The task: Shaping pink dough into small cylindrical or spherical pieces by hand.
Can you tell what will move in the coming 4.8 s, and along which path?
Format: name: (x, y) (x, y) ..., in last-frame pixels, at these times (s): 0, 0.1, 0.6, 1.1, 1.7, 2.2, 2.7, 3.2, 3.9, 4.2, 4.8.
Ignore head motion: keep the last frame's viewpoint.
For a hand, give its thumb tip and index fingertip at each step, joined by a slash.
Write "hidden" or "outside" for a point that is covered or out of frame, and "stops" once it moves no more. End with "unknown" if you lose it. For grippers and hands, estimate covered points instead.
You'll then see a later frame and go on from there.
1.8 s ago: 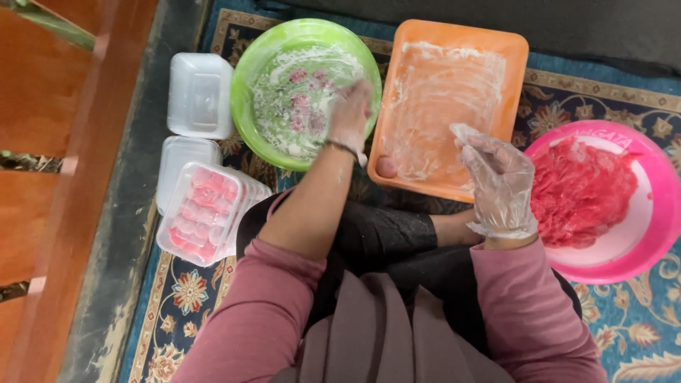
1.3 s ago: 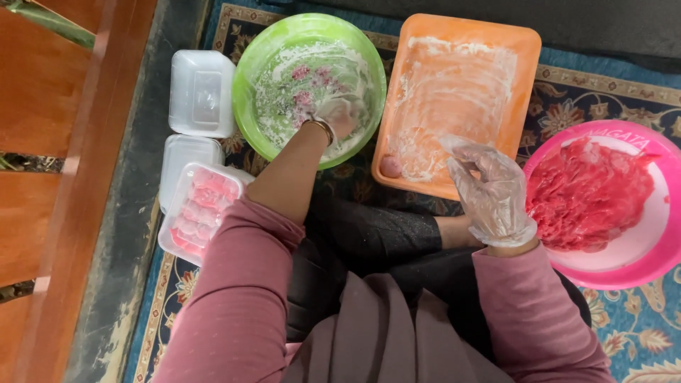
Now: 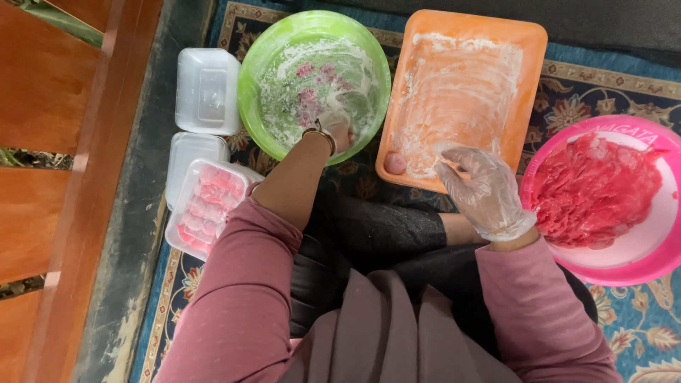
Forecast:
left hand: (354, 138)/(348, 136) (356, 140)/(348, 138) (364, 122)/(367, 123) (365, 129)/(356, 135) (357, 123)/(352, 121) (356, 122)/(355, 121) (431, 122)/(433, 121) (441, 133)/(435, 133) (438, 119)/(444, 125) (437, 120)/(442, 125) (404, 101)/(420, 98)
right hand: (437, 164)/(445, 151) (436, 165)/(444, 152) (433, 165)/(443, 151) (433, 166)/(443, 151) (433, 171)/(442, 153) (433, 171)/(440, 152) (418, 155)/(436, 126) (443, 149)/(446, 137) (465, 132)/(471, 131) (435, 145)/(436, 135) (418, 149)/(424, 108)

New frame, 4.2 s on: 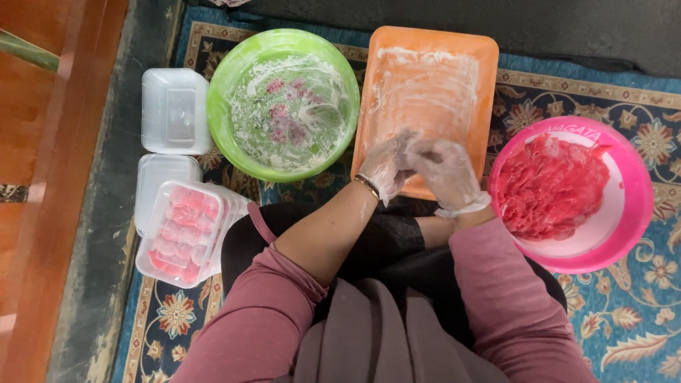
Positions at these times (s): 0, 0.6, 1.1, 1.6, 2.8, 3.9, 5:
small pink dough ball: hidden (404, 150) (395, 141) (391, 153) (396, 158) (387, 174) (400, 176)
left hand: (408, 131)/(413, 135) (375, 115)/(390, 111) (350, 104)/(397, 96) (365, 113)/(409, 112) (370, 111)/(394, 108) (376, 115)/(379, 114) (385, 115)/(389, 116)
right hand: (408, 155)/(407, 145) (392, 159)/(394, 120) (384, 159)/(389, 123) (372, 162)/(380, 115) (402, 165)/(402, 132) (396, 174)/(383, 166) (536, 138)/(539, 126)

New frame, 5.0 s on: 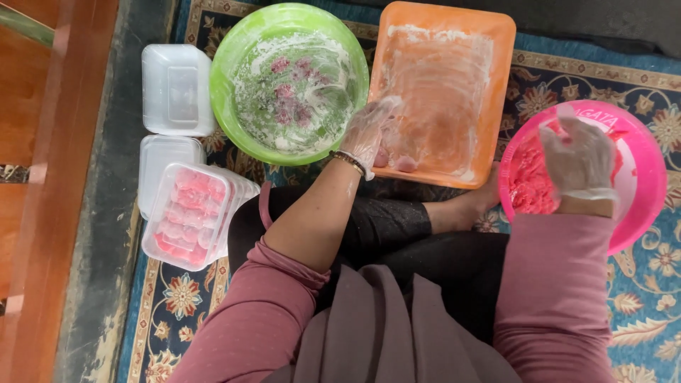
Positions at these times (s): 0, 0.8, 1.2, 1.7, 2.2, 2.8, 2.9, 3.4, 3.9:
stretchy piece of pink dough: hidden hidden hidden hidden (586, 150) (566, 150) (563, 150) (543, 150) (434, 171)
left hand: (394, 102)/(398, 102) (383, 111)/(392, 110) (389, 114)/(399, 109) (398, 115)/(405, 113) (404, 111)/(413, 115) (406, 117)/(413, 117) (404, 120)/(409, 117) (426, 130)/(442, 132) (434, 164)/(431, 150)
right hand: (548, 127)/(551, 115) (536, 159)/(539, 157) (530, 163)/(524, 149) (536, 171)/(532, 171) (585, 156)/(573, 157) (527, 186)/(525, 176) (518, 179)/(520, 171) (519, 160)/(548, 158) (418, 192)/(443, 152)

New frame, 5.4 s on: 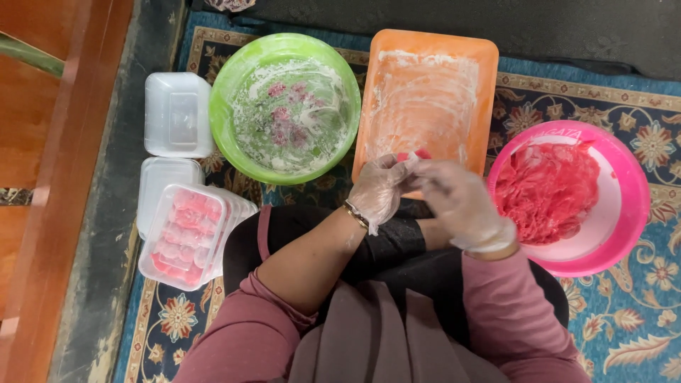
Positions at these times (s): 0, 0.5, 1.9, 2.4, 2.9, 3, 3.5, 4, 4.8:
stretchy piece of pink dough: (413, 156) (422, 170) (410, 165) (421, 182) (430, 174) (434, 171) (421, 168) (421, 171) (421, 176)
left hand: (422, 155)/(416, 161) (390, 166)/(414, 168) (422, 162)/(423, 162) (427, 168)/(423, 179) (422, 158)/(423, 168) (417, 153)/(420, 166) (418, 168)/(414, 166) (424, 166)/(432, 165) (424, 174)/(423, 178)
right hand: (421, 187)/(419, 173) (417, 173)/(422, 168) (451, 171)/(459, 142) (418, 184)/(417, 177) (453, 178)/(456, 165) (459, 176)/(462, 162) (444, 175)/(442, 165) (426, 175)/(424, 160) (426, 183)/(413, 173)

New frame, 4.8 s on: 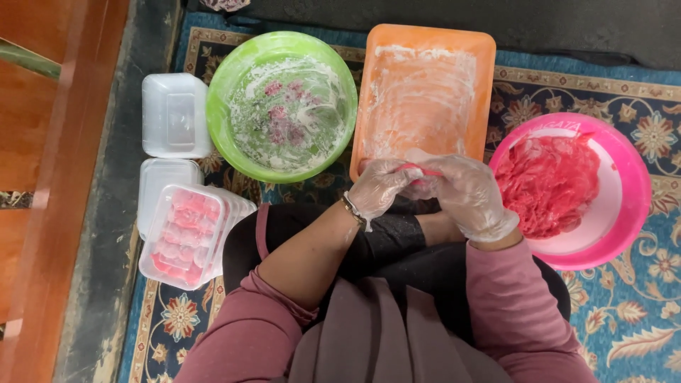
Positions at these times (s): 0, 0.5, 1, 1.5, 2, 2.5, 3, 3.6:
stretchy piece of pink dough: (419, 170) (436, 160) (403, 160) (414, 171) (431, 167) (429, 156) (417, 172) (434, 159)
left hand: (422, 169)/(421, 172) (409, 148)/(418, 156) (425, 159)/(421, 167) (425, 163)/(426, 173) (416, 163)/(413, 171) (405, 152)/(433, 169) (422, 166)/(418, 173) (400, 146)/(407, 151)
right hand: (423, 177)/(410, 167) (457, 159)/(460, 143) (407, 181)/(407, 165) (414, 179)/(412, 164) (450, 168)/(451, 153) (439, 163)/(436, 152) (403, 184)/(408, 157) (458, 162)/(462, 153)

